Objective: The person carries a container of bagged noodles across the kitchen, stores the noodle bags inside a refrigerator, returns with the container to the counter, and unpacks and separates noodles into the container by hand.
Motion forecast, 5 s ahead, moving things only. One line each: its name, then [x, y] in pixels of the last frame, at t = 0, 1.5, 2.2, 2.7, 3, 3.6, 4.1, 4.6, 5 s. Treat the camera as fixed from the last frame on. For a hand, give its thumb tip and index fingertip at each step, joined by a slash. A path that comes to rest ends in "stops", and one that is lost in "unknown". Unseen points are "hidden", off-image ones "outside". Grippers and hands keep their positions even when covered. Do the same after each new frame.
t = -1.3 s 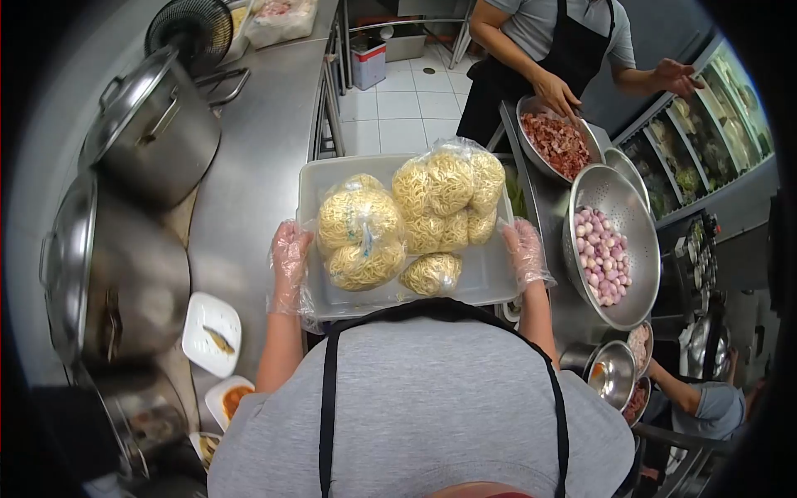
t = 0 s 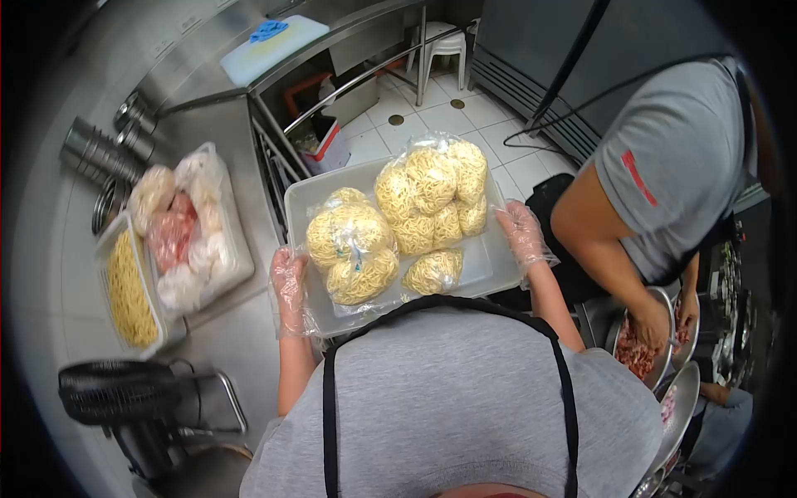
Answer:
translucent plastic container: [401, 239] [388, 131] [386, 106] [387, 92] [377, 89] [343, 102] [400, 94] [471, 108] [481, 104]
large bag of noodles: [432, 193] [413, 116] [412, 88] [413, 76] [402, 70] [362, 89] [422, 104] [497, 146] [507, 144]
medium bag of noodles: [351, 247] [359, 118] [354, 92] [354, 82] [343, 80] [330, 86] [398, 62] [473, 66] [483, 62]
small bag of noodles: [433, 271] [394, 156] [393, 129] [394, 114] [386, 113] [335, 126] [374, 120] [428, 133] [432, 125]
steel bowl of unpeeled shallots: [686, 326] [686, 326] [686, 326] [686, 326] [686, 326] [686, 326] [686, 326] [614, 86] [612, 64]
left hand: [303, 259]/[299, 256] [335, 142]/[335, 139] [333, 132]/[335, 131] [339, 127]/[340, 125] [338, 125]/[339, 124] [371, 93]/[374, 91] [450, 67]/[453, 69] [562, 43]/[564, 50] [576, 26]/[579, 32]
right hand: [497, 214]/[505, 206] [467, 178]/[473, 183] [481, 162]/[489, 169] [486, 145]/[494, 153] [484, 141]/[495, 147] [457, 173]/[465, 185] [454, 215]/[460, 232] [449, 209]/[450, 221] [449, 201]/[448, 212]

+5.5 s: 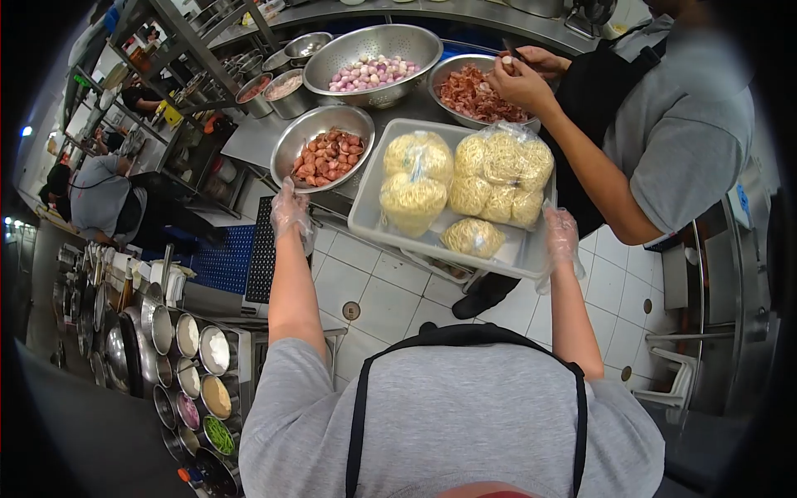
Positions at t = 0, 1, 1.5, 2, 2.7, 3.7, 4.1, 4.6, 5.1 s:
translucent plastic container: [455, 199] [471, 193] [469, 192] [465, 217] [470, 205] stops
large bag of noodles: [501, 177] [496, 169] [495, 167] [500, 181] [496, 177] [496, 177] [496, 177] [484, 175] [485, 175]
small bag of noodles: [473, 238] [463, 228] [465, 222] stops
glass refrigerator door: [377, 199] [377, 199] outside hidden outside [184, 419] stops
right hand: [546, 210]/[549, 214] [534, 208]/[540, 208] [535, 204]/[541, 204] [513, 248]/[519, 250] [482, 482]/[430, 471] [387, 351]/[353, 319] [455, 112]/[462, 100] [457, 108]/[466, 101] [475, 121]/[482, 110]

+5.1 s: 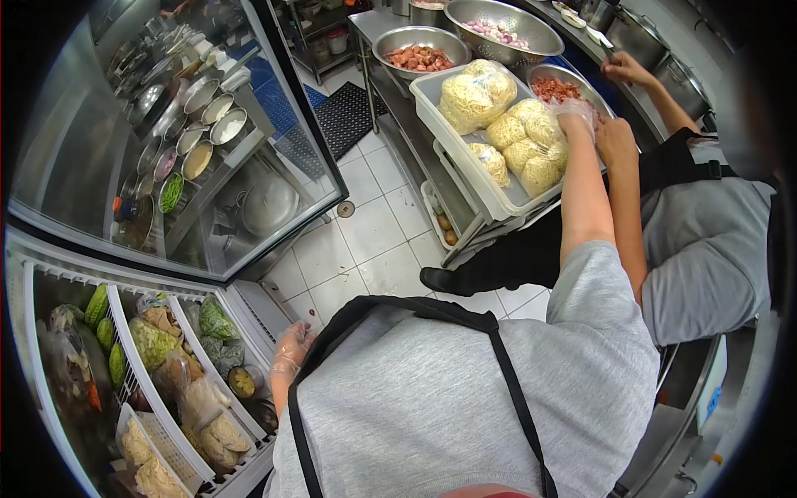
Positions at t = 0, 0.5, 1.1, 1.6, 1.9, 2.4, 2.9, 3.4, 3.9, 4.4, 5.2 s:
large bag of noodles: [528, 143] [527, 146] [534, 128] [343, 144] [157, 322] [154, 328] [203, 351] [189, 380] hidden hidden hidden
left hand: [313, 336]/[307, 326] [314, 349]/[309, 346] [314, 343]/[309, 334] [310, 299]/[302, 283] [267, 309]/[252, 277] [148, 344]/[156, 313] [189, 370]/[201, 376] [185, 403]/[189, 419] [180, 426]/[186, 445] [196, 429]/[199, 448] [164, 394]/[156, 406]
right hand: [553, 102]/[566, 101] [541, 97]/[553, 103] [551, 72]/[566, 82] [446, 11]/[461, 23] [157, 217]/[170, 214] [133, 325]/[101, 312] [185, 310]/[188, 320] [158, 363]/[167, 372] [145, 374]/[149, 380] [193, 427]/[189, 428] [197, 300]/[195, 294]

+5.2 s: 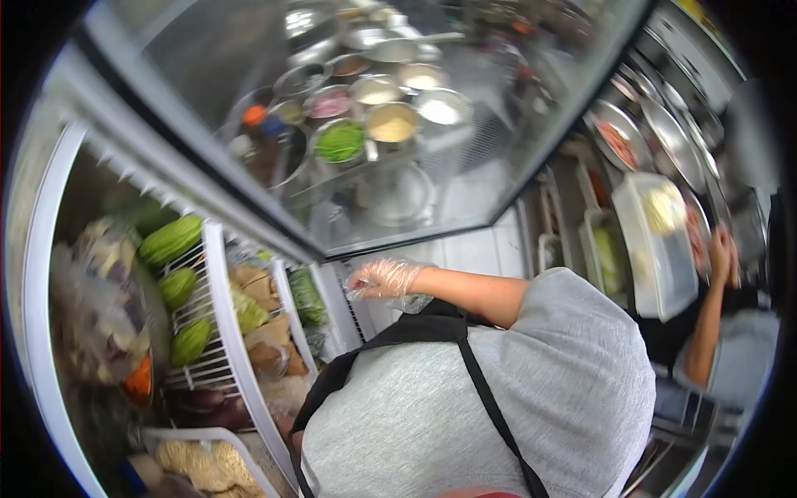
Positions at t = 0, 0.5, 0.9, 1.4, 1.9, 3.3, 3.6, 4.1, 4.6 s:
medium bag of noodles: [664, 208] [664, 208] [662, 208] [664, 209] [696, 192] [294, 340] [276, 376] hidden hidden
left hand: [239, 380]/[222, 391] [280, 332]/[257, 333] [360, 319]/[341, 311] [395, 325]/[378, 319] [466, 280]/[437, 266] [295, 368]/[280, 385] [277, 409]/[268, 414] [260, 458]/[259, 465] [270, 455]/[267, 468]
right hand: [362, 299]/[354, 288] [604, 186]/[606, 175] [675, 208]/[676, 196] [676, 204]/[681, 205] [724, 190]/[725, 177] [300, 300]/[295, 307] [272, 342]/[267, 344] [250, 416]/[239, 412] [265, 423]/[252, 419]

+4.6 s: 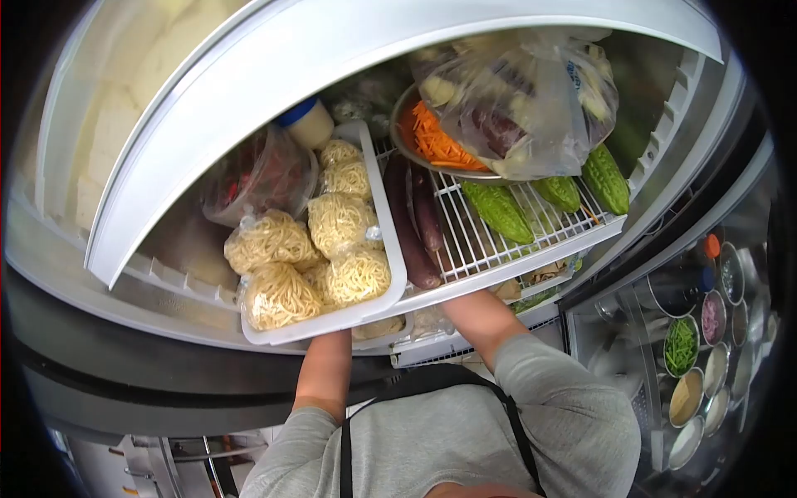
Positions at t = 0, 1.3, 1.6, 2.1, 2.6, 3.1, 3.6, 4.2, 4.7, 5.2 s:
small bag of noodles: outside outside outside outside outside outside outside [429, 464] [380, 398] [418, 228]
left hand: [358, 266]/[342, 256] [361, 228]/[337, 211] [453, 284]/[433, 259] [570, 434]/[586, 419] outside outside outside [400, 492]/[409, 443] [339, 437]/[320, 405] [301, 329]/[270, 280]
right hand: [394, 260]/[397, 243] [421, 342]/[417, 326] [544, 450]/[552, 445] outside outside outside outside [407, 496]/[424, 486] [361, 456]/[377, 366] [399, 296]/[446, 221]

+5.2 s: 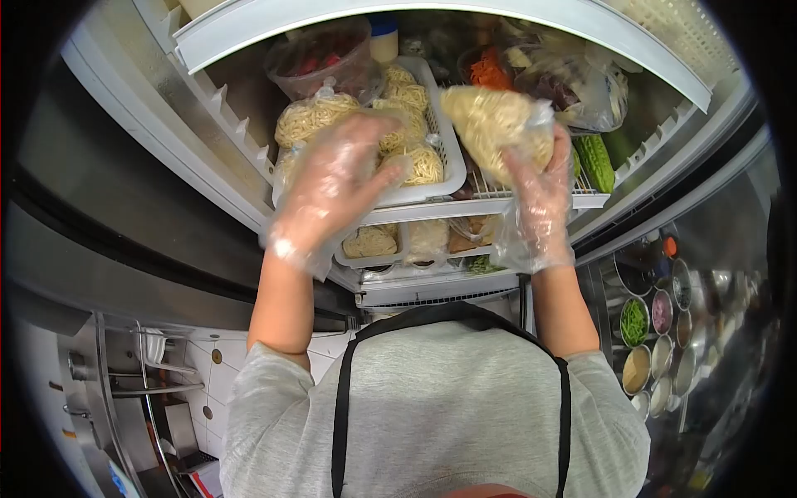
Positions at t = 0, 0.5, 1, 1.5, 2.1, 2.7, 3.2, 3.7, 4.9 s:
small bag of noodles: [496, 127] [466, 102] [464, 108] [472, 71] [404, 136] stops
glass refrigerator door: [673, 324] [673, 324] [673, 324] [673, 324] [673, 324] [673, 324] [673, 324] [673, 324] [637, 454]
left hand: [406, 164]/[393, 117] [403, 126]/[412, 90] [387, 140]/[402, 110] [401, 175]/[417, 146] [371, 109]/[361, 90] [486, 129]/[494, 93] [544, 337]/[552, 333] [441, 356]/[441, 348] [350, 371]/[350, 366]
right hand: [503, 150]/[534, 119] [486, 111]/[495, 100] [486, 117]/[493, 101] [502, 87]/[516, 47] [453, 119]/[444, 93] [457, 188]/[458, 154] [519, 392]/[526, 390] outside outside

